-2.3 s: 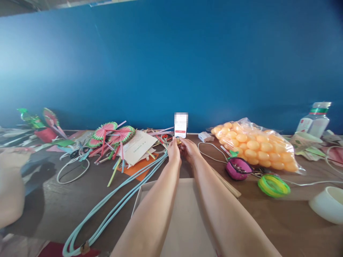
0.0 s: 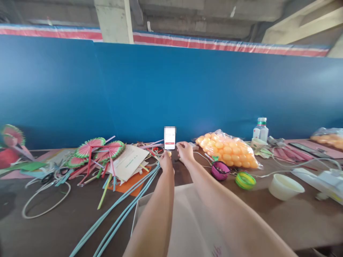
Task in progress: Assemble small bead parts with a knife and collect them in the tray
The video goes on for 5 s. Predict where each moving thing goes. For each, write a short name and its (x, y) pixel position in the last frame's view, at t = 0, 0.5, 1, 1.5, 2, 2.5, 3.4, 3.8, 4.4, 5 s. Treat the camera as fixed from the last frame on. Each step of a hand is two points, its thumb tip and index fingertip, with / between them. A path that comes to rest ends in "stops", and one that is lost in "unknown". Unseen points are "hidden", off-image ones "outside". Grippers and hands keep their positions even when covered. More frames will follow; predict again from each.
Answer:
wooden-handled hammer: (208, 176) (208, 176) (194, 168) (192, 161) (193, 162) (193, 161) (194, 162) (194, 162) (199, 170) (200, 176)
right hand: (177, 143)/(177, 144) (201, 163)/(201, 163) (195, 169)/(195, 167) (191, 162)/(190, 157) (192, 162)/(190, 158) (192, 162)/(190, 158) (193, 162)/(191, 157) (193, 162)/(191, 157) (196, 168)/(195, 165) (213, 155)/(212, 156)

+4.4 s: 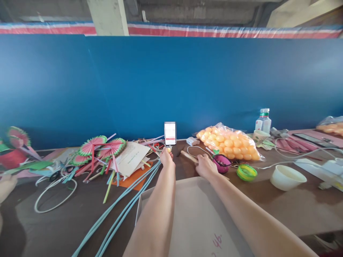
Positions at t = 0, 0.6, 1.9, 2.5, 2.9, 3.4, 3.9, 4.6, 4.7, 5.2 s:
wooden-handled hammer: (199, 164) (206, 170) stops
right hand: (197, 163)/(196, 160) (214, 149)/(213, 151) (223, 163)/(220, 164) (225, 164)/(221, 165) (222, 163)/(221, 164) (207, 142)/(207, 143) (171, 140)/(173, 140) (173, 145)/(175, 146) stops

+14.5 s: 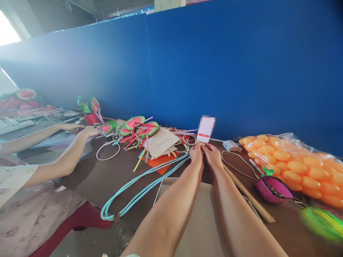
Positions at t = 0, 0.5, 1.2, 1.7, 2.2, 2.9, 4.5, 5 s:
right hand: (200, 146)/(201, 143) (200, 147)/(200, 142) (201, 145)/(201, 141) (203, 145)/(202, 141) (203, 145)/(203, 141) (201, 145)/(202, 140) (206, 143)/(204, 141) (206, 141)/(204, 143)

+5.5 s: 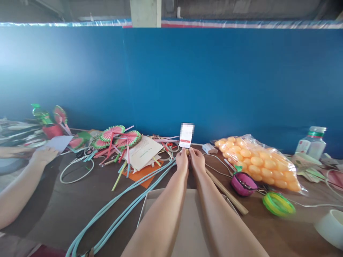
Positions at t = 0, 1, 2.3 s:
wooden-handled hammer: (223, 189) (212, 162) (209, 166)
left hand: (183, 146)/(186, 151) (178, 147)/(181, 151) (175, 148)/(179, 150)
right hand: (190, 148)/(189, 150) (199, 152)/(196, 146) (194, 154)/(190, 148)

